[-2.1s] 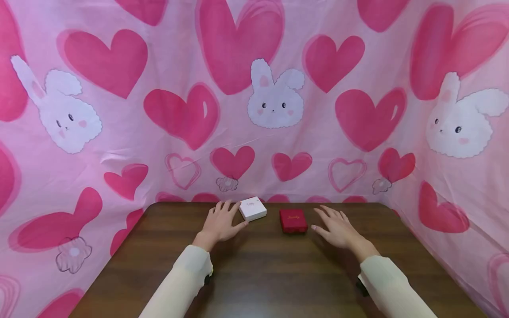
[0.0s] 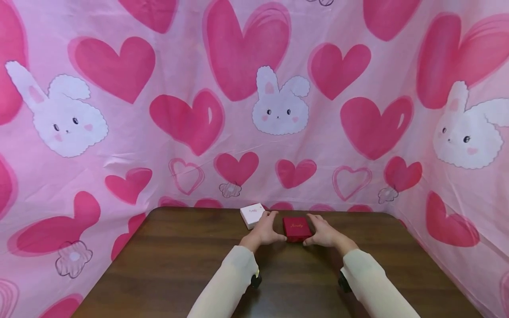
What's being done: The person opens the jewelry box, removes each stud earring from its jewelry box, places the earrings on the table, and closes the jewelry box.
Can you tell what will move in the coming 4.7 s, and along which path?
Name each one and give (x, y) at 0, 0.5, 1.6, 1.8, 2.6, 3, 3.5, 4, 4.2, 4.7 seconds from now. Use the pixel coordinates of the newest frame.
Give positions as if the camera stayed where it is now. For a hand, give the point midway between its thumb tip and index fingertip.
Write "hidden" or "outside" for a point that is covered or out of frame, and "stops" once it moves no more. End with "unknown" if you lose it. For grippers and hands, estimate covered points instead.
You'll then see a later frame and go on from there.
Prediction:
red jewelry box base: (297, 237) (297, 237) (295, 234) (295, 235) (296, 236) (294, 236) (291, 238) (288, 240) (287, 241) (284, 244)
red jewelry box lid: (297, 227) (297, 227) (294, 226) (294, 226) (295, 228) (293, 228) (290, 228) (288, 231) (286, 232) (284, 235)
left hand: (282, 227) (285, 226) (288, 230) (288, 231) (289, 233) (288, 234) (285, 236) (283, 239) (282, 239) (277, 244)
right hand: (305, 231) (305, 232) (300, 232) (300, 232) (301, 232) (300, 232) (297, 233) (295, 236) (294, 237) (290, 240)

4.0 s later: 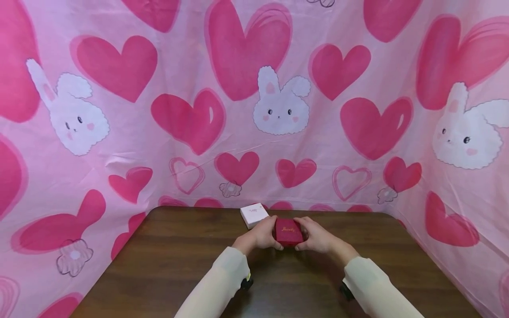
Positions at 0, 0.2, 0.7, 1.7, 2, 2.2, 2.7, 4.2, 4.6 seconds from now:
red jewelry box base: (289, 239) (287, 241) (284, 243) (276, 251) (275, 254) (275, 257) (273, 259) stops
red jewelry box lid: (288, 231) (286, 231) (284, 235) (275, 242) (275, 246) (274, 248) stops
left hand: (283, 239) (282, 239) (278, 243) (269, 250) (267, 254) stops
right hand: (295, 235) (294, 236) (290, 240) (282, 248) (281, 253) (281, 255) (279, 257) (265, 259) (264, 257)

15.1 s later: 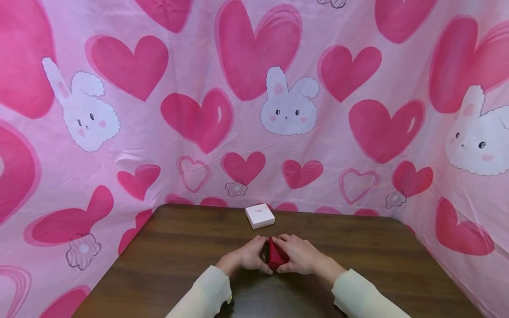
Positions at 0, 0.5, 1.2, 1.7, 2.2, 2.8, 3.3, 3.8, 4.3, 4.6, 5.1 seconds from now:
red jewelry box lid: (282, 251) (281, 251) (284, 251) (284, 250) (287, 250) (288, 250) (288, 251) (292, 251) stops
right hand: (275, 258) (275, 258) (278, 258) (278, 258) (282, 257) (283, 258) (285, 258) (290, 259) stops

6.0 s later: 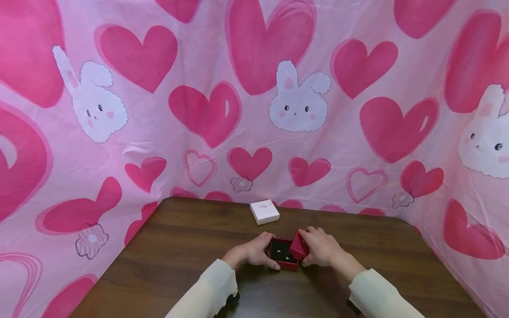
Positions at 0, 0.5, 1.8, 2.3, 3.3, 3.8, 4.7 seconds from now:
red jewelry box lid: (302, 245) (305, 243) (314, 238) (321, 237) (328, 236) stops
right hand: (301, 252) (305, 249) (314, 244) (321, 243) (327, 243) stops

